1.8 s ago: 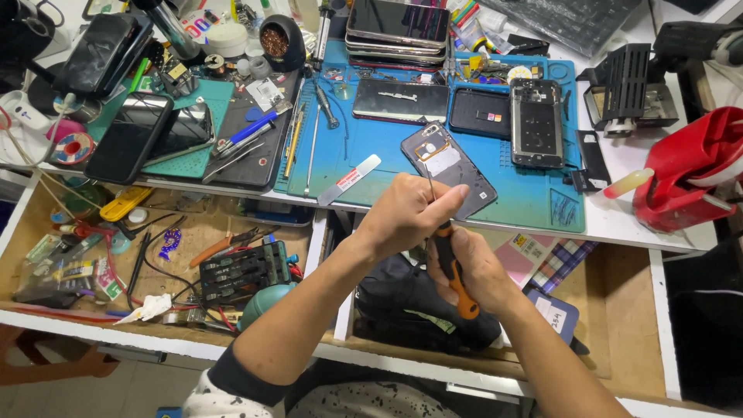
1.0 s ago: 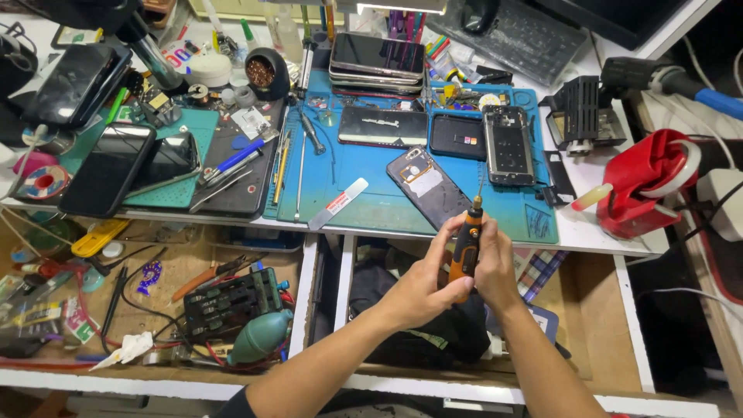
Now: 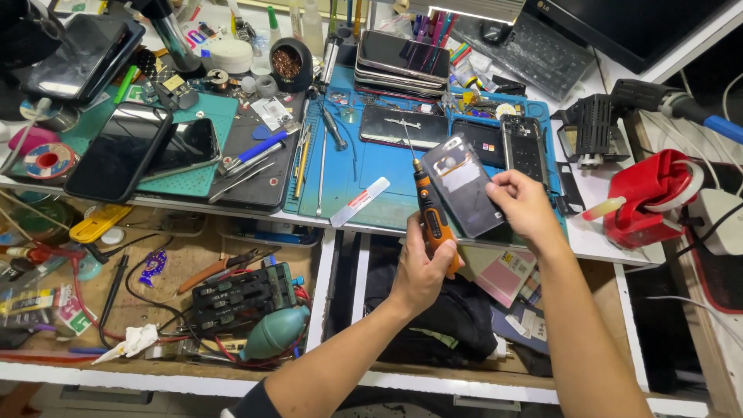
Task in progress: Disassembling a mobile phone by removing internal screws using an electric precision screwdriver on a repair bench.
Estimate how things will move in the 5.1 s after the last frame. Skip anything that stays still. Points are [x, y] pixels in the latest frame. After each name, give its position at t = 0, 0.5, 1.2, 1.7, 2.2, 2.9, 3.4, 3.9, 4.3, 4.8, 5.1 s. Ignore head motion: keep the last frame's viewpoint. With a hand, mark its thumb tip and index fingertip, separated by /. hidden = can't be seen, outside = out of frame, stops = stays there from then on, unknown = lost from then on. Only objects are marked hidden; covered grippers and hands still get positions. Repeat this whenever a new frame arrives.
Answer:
orange and black electric screwdriver: [433, 218] [412, 196] [369, 178] [371, 183] [371, 183] [366, 180] [426, 188] [430, 204] [425, 201] [418, 226] [435, 248]
dark phone back cover with orange flex cable: [464, 186] [506, 180] [518, 194] [482, 198] [478, 207] [518, 197] [525, 196] [530, 179] [522, 197] [534, 189] [556, 190]
left hand: [452, 242]/[442, 220] [421, 211]/[416, 196] [362, 191]/[360, 174] [452, 212]/[456, 214] [439, 222]/[443, 240] [373, 190]/[375, 170] [424, 196]/[422, 177] [451, 243]/[417, 175] [442, 256]/[406, 173] [434, 228]/[429, 203] [453, 255]/[462, 225]
right hand: [490, 189]/[487, 184] [518, 197]/[509, 191] [541, 217]/[505, 182] [498, 229]/[486, 195] [477, 210]/[443, 201] [497, 214]/[482, 180] [493, 202]/[499, 168] [499, 182]/[499, 153] [496, 193]/[500, 167] [508, 188]/[510, 161] [528, 186]/[533, 157]

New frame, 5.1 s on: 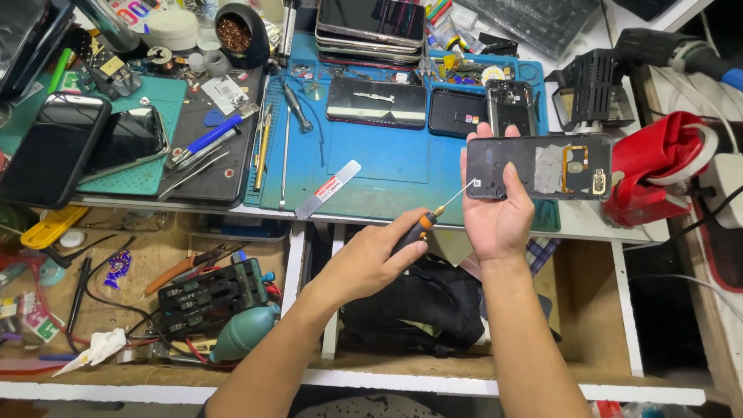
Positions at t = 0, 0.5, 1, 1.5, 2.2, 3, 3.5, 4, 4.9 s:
orange and black electric screwdriver: [401, 242] [393, 237] [393, 239] [385, 226] [377, 221] [360, 216] [365, 218] stops
dark phone back cover with orange flex cable: [539, 168] [535, 170] [533, 170] [518, 169] [512, 165] [492, 167] [501, 165] [493, 166] [483, 167]
left hand: [421, 249]/[432, 213] [412, 245]/[423, 210] [413, 244]/[425, 211] [405, 228]/[412, 197] [397, 222]/[400, 191] [373, 223]/[388, 188] stops
right hand: [508, 165]/[514, 131] [504, 168]/[508, 131] [501, 170]/[504, 131] [487, 172]/[486, 133] [479, 170]/[473, 135] [467, 184]/[453, 148] [470, 180]/[459, 143] [464, 181]/[451, 145] [456, 184]/[439, 151]

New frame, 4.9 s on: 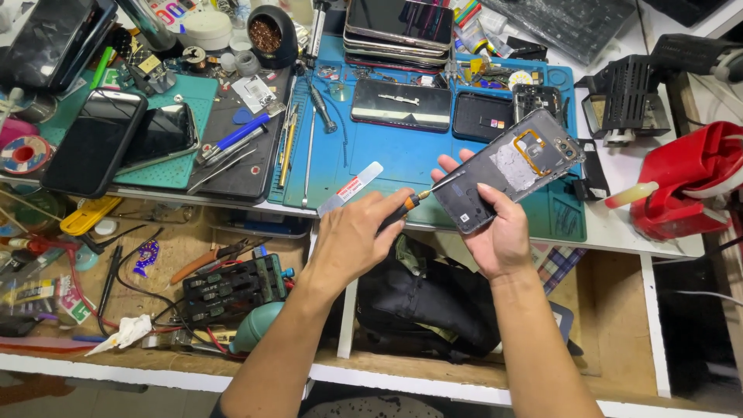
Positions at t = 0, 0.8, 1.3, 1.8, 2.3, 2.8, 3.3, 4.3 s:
dark phone back cover with orange flex cable: [507, 172] [490, 173] [479, 177] [478, 177] [492, 174] [491, 174] [496, 174] [482, 176]
left hand: [398, 226]/[411, 194] [395, 218]/[408, 186] [395, 215]/[405, 182] [400, 213]/[406, 180] [393, 221]/[406, 189] [401, 220]/[409, 185] [388, 223]/[402, 189] [390, 215]/[402, 180]
right hand: [479, 188]/[463, 154] [463, 196]/[445, 163] [452, 200]/[431, 168] [451, 198]/[431, 169] [465, 196]/[452, 156] [464, 194]/[452, 155] [470, 192]/[457, 153] [457, 200]/[440, 159]

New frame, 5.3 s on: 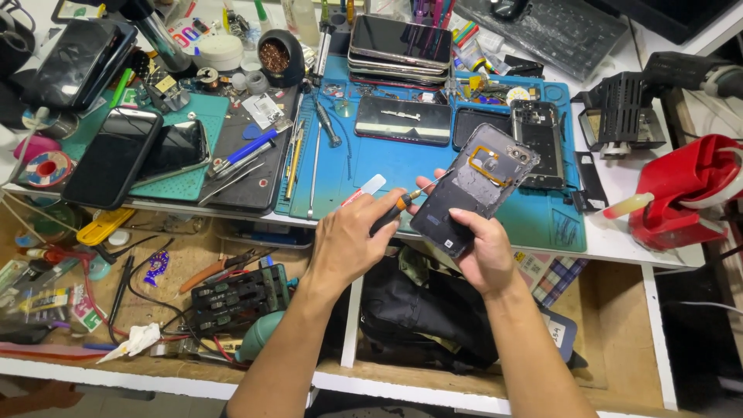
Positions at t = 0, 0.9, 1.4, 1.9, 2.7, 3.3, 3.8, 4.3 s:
dark phone back cover with orange flex cable: [472, 190] [470, 188] [472, 188] [474, 188] [483, 187] [481, 187] [482, 189] [462, 204]
left hand: [394, 226]/[404, 192] [400, 223]/[405, 190] [400, 227]/[405, 192] [401, 226]/[405, 193] [399, 228]/[406, 195] [407, 228]/[415, 192] [409, 228]/[415, 191] [414, 222]/[418, 183]
right hand: [451, 216]/[438, 173] [447, 212]/[437, 171] [449, 213]/[439, 171] [459, 196]/[444, 167] [467, 197]/[453, 164] [466, 199]/[455, 164] [465, 200]/[452, 166] [467, 194]/[455, 167]

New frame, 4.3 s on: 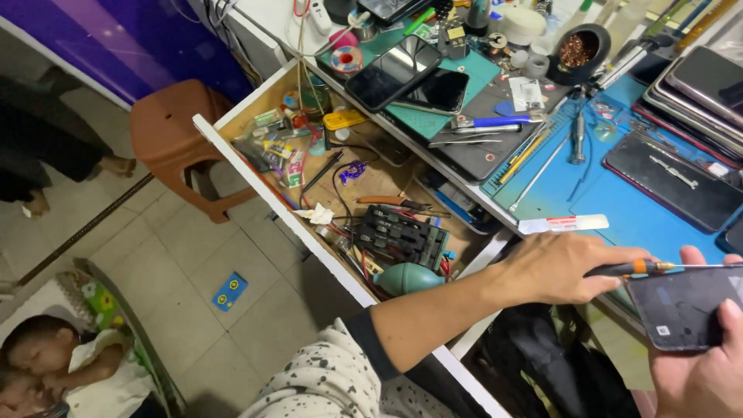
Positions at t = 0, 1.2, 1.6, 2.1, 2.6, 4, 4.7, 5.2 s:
orange and black electric screwdriver: [598, 272] [594, 255] [598, 266] [603, 270] [604, 268] [603, 271] [602, 259] [567, 231]
dark phone back cover with orange flex cable: [702, 307] outside outside outside outside outside outside outside
left hand: [619, 285]/[654, 253] [605, 269]/[638, 236] [613, 281]/[649, 254] [616, 286]/[648, 256] [616, 284]/[653, 256] [619, 285]/[650, 255] [635, 274]/[658, 244] [578, 203]/[596, 207]
right hand: [724, 302]/[723, 265] [716, 309]/[720, 263] [730, 313]/[719, 267] [719, 305]/[717, 261] [731, 309]/[723, 264] [724, 303]/[695, 257] [732, 308]/[703, 263] outside

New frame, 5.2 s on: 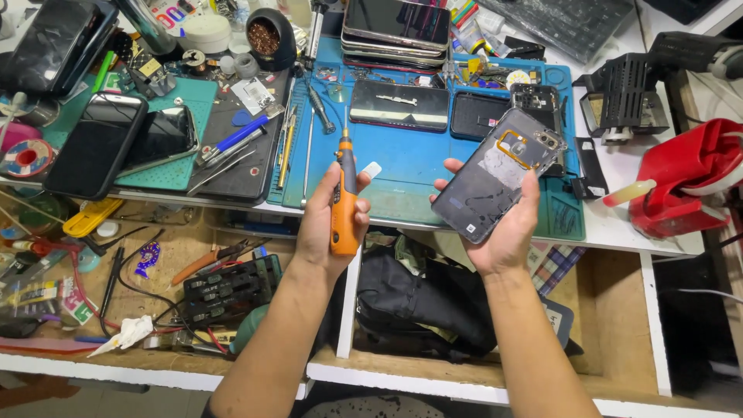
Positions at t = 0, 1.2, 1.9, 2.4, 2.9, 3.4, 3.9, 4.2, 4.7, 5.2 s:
orange and black electric screwdriver: [345, 195] [360, 175] [408, 228] [406, 226] [403, 223] [403, 217] [397, 219] [397, 225] [373, 201] [398, 227]
dark phone back cover with orange flex cable: [498, 175] [492, 183] [497, 186] [484, 194] [476, 194] [469, 199] [486, 192] stops
left hand: [333, 170]/[355, 161] [371, 220]/[343, 135] [420, 242]/[431, 190] [415, 236]/[428, 189] [414, 231]/[425, 185] [413, 228]/[420, 182] [406, 235]/[421, 190] [410, 233]/[423, 190] [387, 205]/[393, 163] [410, 235]/[425, 192]
right hand: [530, 172]/[473, 151] [517, 168]/[478, 166] [513, 166]/[493, 163] [494, 168]/[475, 168] [485, 163]/[472, 174] [474, 165]/[470, 179] [504, 172]/[493, 179] [497, 165]/[480, 173] [506, 169]/[481, 170] [503, 170]/[482, 166]

